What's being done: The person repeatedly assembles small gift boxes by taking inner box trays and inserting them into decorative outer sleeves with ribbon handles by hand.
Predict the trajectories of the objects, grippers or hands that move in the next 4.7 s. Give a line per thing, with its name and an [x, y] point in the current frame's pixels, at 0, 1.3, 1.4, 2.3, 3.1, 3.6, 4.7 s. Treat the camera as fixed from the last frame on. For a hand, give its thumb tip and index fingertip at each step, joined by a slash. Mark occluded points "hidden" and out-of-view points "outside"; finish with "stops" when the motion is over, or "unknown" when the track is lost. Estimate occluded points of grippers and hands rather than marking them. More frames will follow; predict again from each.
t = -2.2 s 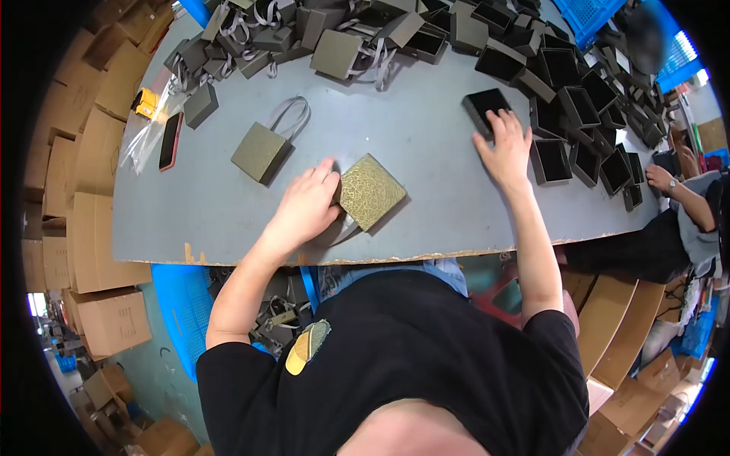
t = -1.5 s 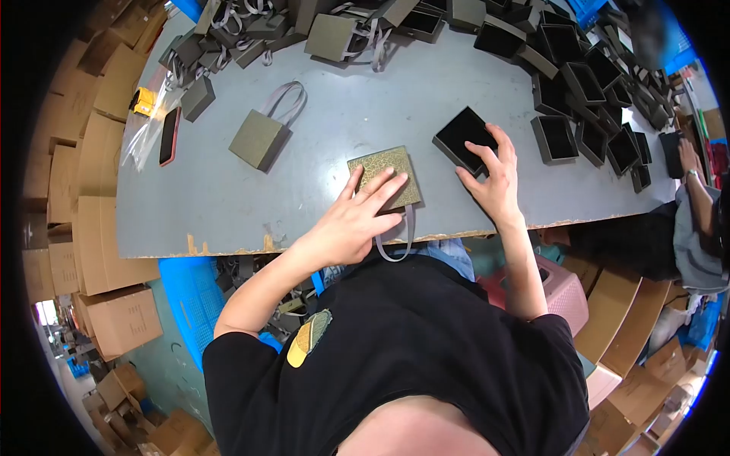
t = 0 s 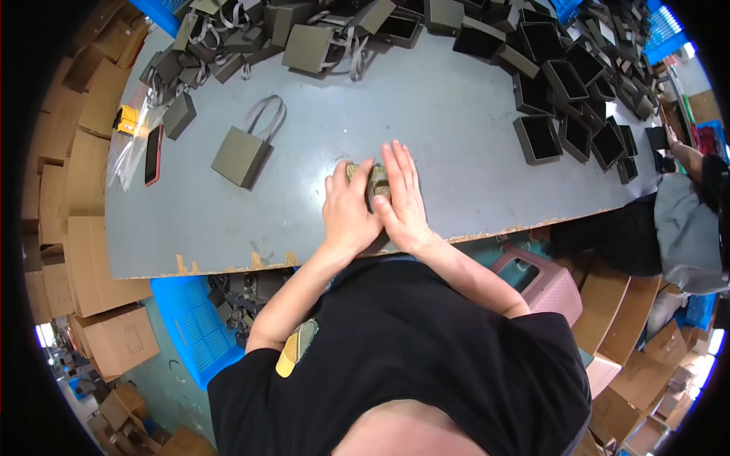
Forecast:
olive sleeve with ribbon handles: [241, 157] [275, 179] [274, 184] [284, 191] hidden hidden hidden
black-lined box tray: [537, 138] [426, 167] [418, 171] [317, 187] hidden hidden hidden
olive sleeve with ribbon handles: [178, 115] [178, 115] [178, 115] [178, 115] [178, 115] [185, 108] [286, 183]
black-lined box tray: [532, 93] [532, 93] [532, 93] [532, 93] [468, 39] [454, 114] [390, 178]
left hand: [381, 200]/[360, 165] [271, 168]/[268, 168] [257, 169]/[255, 165] [268, 186]/[260, 162] [192, 168]/[176, 146] [194, 115]/[173, 112] [260, 179]/[260, 162]
right hand: [373, 199]/[389, 149] [442, 197]/[434, 134] [433, 201]/[426, 138] [319, 209]/[316, 151] [452, 45]/[451, 29] [458, 90]/[462, 78] [396, 206]/[405, 141]

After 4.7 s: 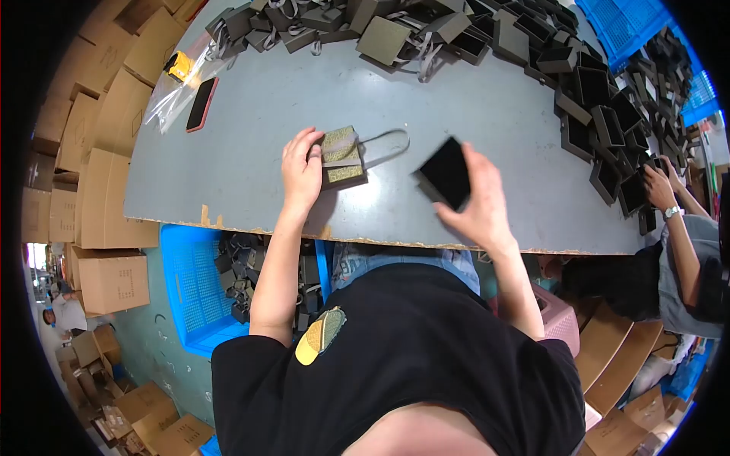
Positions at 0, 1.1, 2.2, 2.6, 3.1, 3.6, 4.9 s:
olive sleeve with ribbon handles: [341, 157] [346, 171] hidden hidden hidden hidden hidden
black-lined box tray: [445, 174] [380, 167] hidden hidden hidden hidden hidden
black-lined box tray: [576, 136] [576, 136] [570, 129] [502, 158] [513, 162] [424, 165] [387, 185]
olive sleeve with ribbon handles: [383, 40] [383, 40] [383, 40] [389, 34] [364, 118] [369, 150] [357, 162]
left hand: [315, 148]/[319, 132] [351, 204]/[343, 141] [297, 174]/[299, 123] [392, 59]/[409, 43] [368, 138]/[386, 126] [339, 142]/[350, 117] [362, 174]/[337, 134]
right hand: [443, 203]/[467, 143] [388, 192]/[370, 137] [558, 133]/[576, 124] [493, 187]/[505, 182] [495, 186]/[518, 173] [419, 197]/[451, 142] [379, 184]/[394, 139]

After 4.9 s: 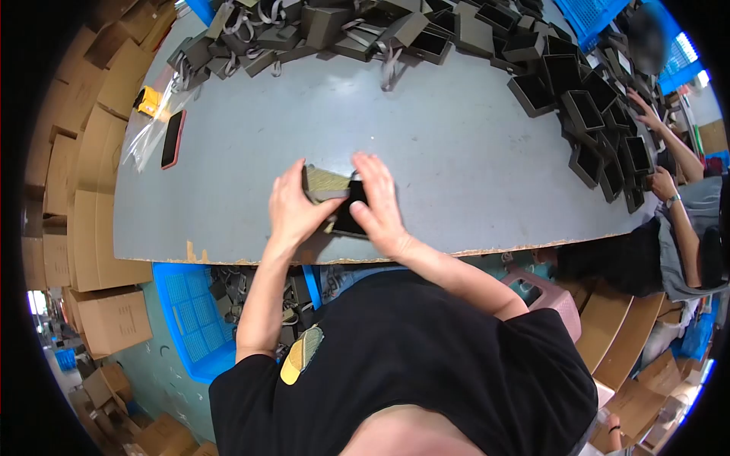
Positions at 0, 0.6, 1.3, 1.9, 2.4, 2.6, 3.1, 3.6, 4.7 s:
black-lined box tray: [355, 209] [294, 267] hidden hidden hidden hidden hidden hidden hidden
olive sleeve with ribbon handles: [326, 185] [282, 267] hidden hidden hidden hidden hidden hidden hidden
black-lined box tray: [532, 93] [532, 93] [464, 148] [450, 175] [434, 198] [431, 199] [384, 201] hidden hidden
olive sleeve with ribbon handles: [407, 30] [407, 30] [409, 28] [338, 147] [349, 155] [348, 176] [351, 168] [361, 191] hidden
black-lined box tray: [429, 46] [429, 46] [429, 46] [429, 46] [429, 46] [429, 46] [429, 46] [429, 46] [460, 169]
olive sleeve with ribbon handles: [354, 43] [354, 43] [354, 43] [354, 43] [354, 43] [354, 43] [354, 43] [354, 43] [387, 66]
left hand: [333, 196]/[303, 159] [272, 273]/[269, 237] [404, 51]/[396, 30] [305, 181]/[328, 144] [341, 169]/[353, 158] [344, 138]/[345, 129] [326, 149]/[337, 133] [374, 199]/[357, 168] [368, 88]/[370, 48]
right hand: [348, 207]/[358, 159] [423, 143]/[424, 115] [473, 181]/[477, 152] [459, 204]/[450, 156] [437, 224]/[434, 174] [436, 230]/[435, 176] [380, 228]/[394, 180] [357, 218]/[372, 164] [455, 201]/[460, 177]

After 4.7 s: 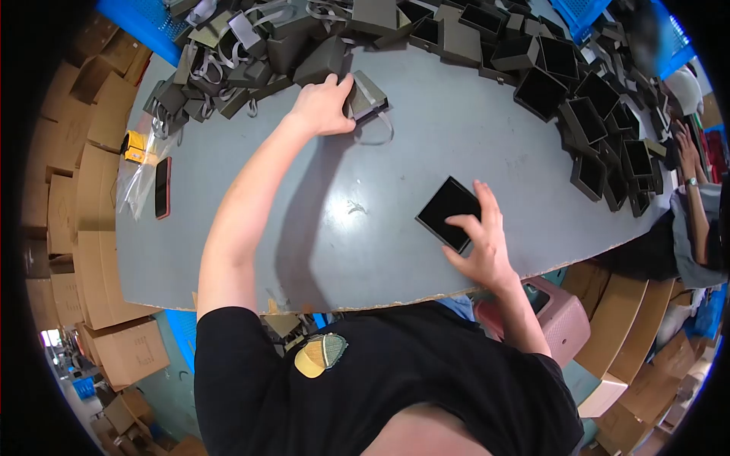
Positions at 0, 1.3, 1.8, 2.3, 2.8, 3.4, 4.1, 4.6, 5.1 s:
black-lined box tray: [452, 213] [394, 218] [357, 224] hidden hidden hidden hidden hidden hidden
olive sleeve with ribbon handles: [365, 98] [356, 179] [336, 210] [231, 295] stops
olive sleeve with ribbon handles: hidden hidden hidden hidden hidden hidden [420, 154] [386, 131] [386, 131]
olive sleeve with ribbon handles: hidden hidden hidden hidden hidden [322, 40] [364, 98] stops
olive sleeve with ribbon handles: hidden hidden hidden hidden hidden hidden [414, 191] [374, 172] [374, 172]
olive sleeve with ribbon handles: hidden hidden hidden hidden hidden hidden [363, 188] [319, 157] [319, 157]
olive sleeve with ribbon handles: hidden hidden hidden hidden hidden [340, 156] [292, 141] [248, 125] [248, 125]
olive sleeve with ribbon handles: hidden hidden hidden hidden hidden hidden [366, 115] [309, 103] [309, 103]
left hand: [348, 123]/[345, 76] [367, 206]/[329, 164] [356, 239]/[315, 198] [220, 315]/[207, 275] [140, 96]/[141, 104] [191, 112]/[203, 110] [350, 228]/[363, 211] [345, 253]/[345, 226] [362, 250]/[337, 209]
right hand: [450, 243]/[453, 220] [391, 235]/[391, 188] [373, 189]/[364, 154] outside outside [334, 68]/[335, 48] [426, 209]/[461, 163] [626, 147]/[633, 140] [522, 106]/[521, 94]

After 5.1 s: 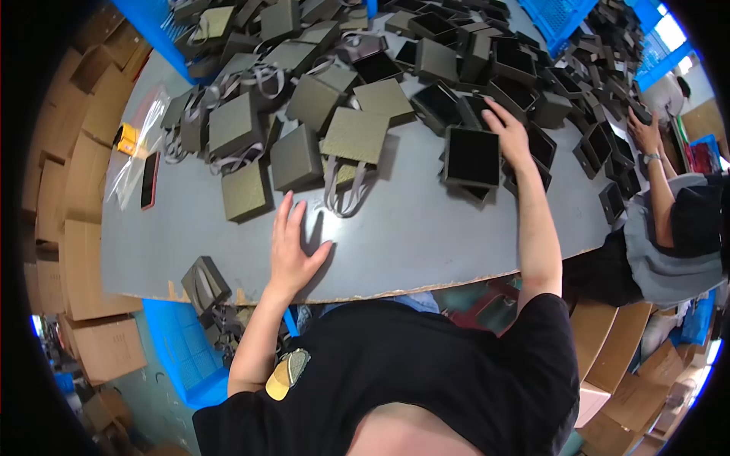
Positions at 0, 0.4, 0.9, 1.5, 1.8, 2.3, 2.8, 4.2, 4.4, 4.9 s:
olive sleeve with ribbon handles: [205, 284] [205, 284] [205, 284] [205, 284] [205, 284] [205, 284] [205, 284] [183, 284] [166, 289] [166, 289]
olive sleeve with ribbon handles: [355, 136] [355, 136] [355, 136] [364, 131] [285, 250] [270, 251] [281, 251] [233, 317] hidden hidden
black-lined box tray: [471, 156] [364, 290] [377, 246] [387, 243] [375, 257] [384, 256] [319, 259] hidden hidden hidden
olive sleeve with ribbon handles: [248, 190] [248, 190] [248, 190] [248, 190] [248, 190] [248, 190] [248, 190] [248, 190] [248, 190] [241, 227]
black-lined box tray: hidden [395, 185] [395, 185] [395, 185] [395, 185] [395, 185] [395, 185] [395, 185] [391, 191] [365, 235]
black-lined box tray: hidden [396, 231] [432, 210] [443, 213] stops
black-lined box tray: hidden [523, 186] [523, 186] [523, 186] [523, 186] [523, 186] [523, 186] [523, 186] [511, 195] [501, 203]
left hand: [326, 243]/[303, 201] [327, 231]/[330, 205] [334, 215]/[339, 186] [344, 135]/[392, 116] [272, 262]/[286, 208] [298, 271]/[297, 268] [253, 249]/[254, 222] [242, 335]/[224, 300] [245, 262]/[214, 222] [239, 255]/[250, 217]
right hand: [486, 112]/[486, 102] [423, 215]/[425, 178] [378, 275]/[377, 228] [421, 257]/[370, 229] [397, 282]/[374, 231] [403, 283]/[391, 227] [332, 286]/[331, 233] [354, 220]/[351, 185] [362, 232]/[364, 193] [413, 238]/[370, 215]

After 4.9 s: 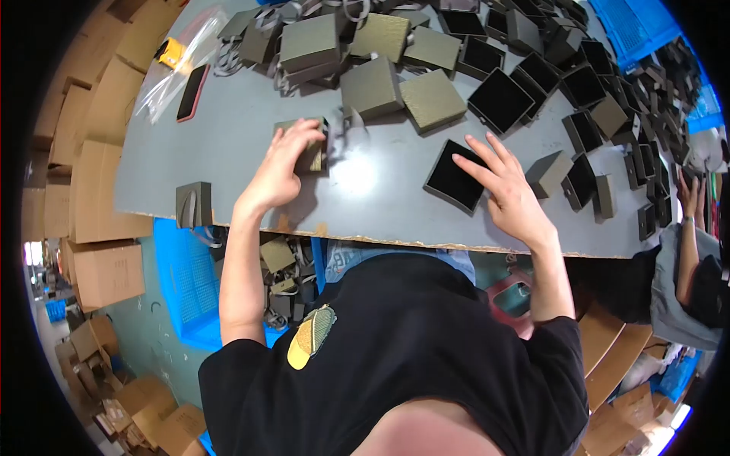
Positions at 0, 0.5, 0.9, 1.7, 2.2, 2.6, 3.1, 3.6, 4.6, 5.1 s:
olive sleeve with ribbon handles: [302, 146] [308, 161] [298, 168] [318, 167] [316, 168] [345, 182] hidden hidden hidden hidden
black-lined box tray: [459, 176] [434, 191] [385, 222] [376, 193] [358, 183] [364, 199] hidden hidden hidden hidden
black-lined box tray: [549, 174] [549, 174] [549, 174] [549, 174] [549, 174] [549, 174] [549, 174] [557, 175] [494, 218] [462, 166]
olive sleeve with ribbon handles: [432, 100] [432, 100] [432, 100] [432, 100] [432, 100] [432, 100] [432, 100] [432, 100] [389, 149] [373, 169]
olive sleeve with ribbon handles: [371, 89] [371, 89] [371, 89] [371, 89] [371, 89] [371, 89] [371, 89] [371, 89] [353, 101] [357, 101]
left hand: [293, 176]/[318, 136] [323, 161]/[321, 150] [332, 158]/[334, 155] [295, 142]/[297, 130] [281, 149]/[284, 139] [327, 164]/[319, 140] [262, 225]/[276, 174] [432, 151]/[444, 103] [431, 167]/[417, 137] [359, 152]/[350, 156]
right hand: [494, 193]/[461, 158] [466, 207]/[443, 151] [409, 252]/[392, 177] [394, 228]/[392, 157] [364, 213]/[378, 154] [338, 217]/[363, 144] [537, 207]/[518, 164] [554, 199]/[558, 161] [502, 244]/[479, 189] [452, 198]/[478, 134]

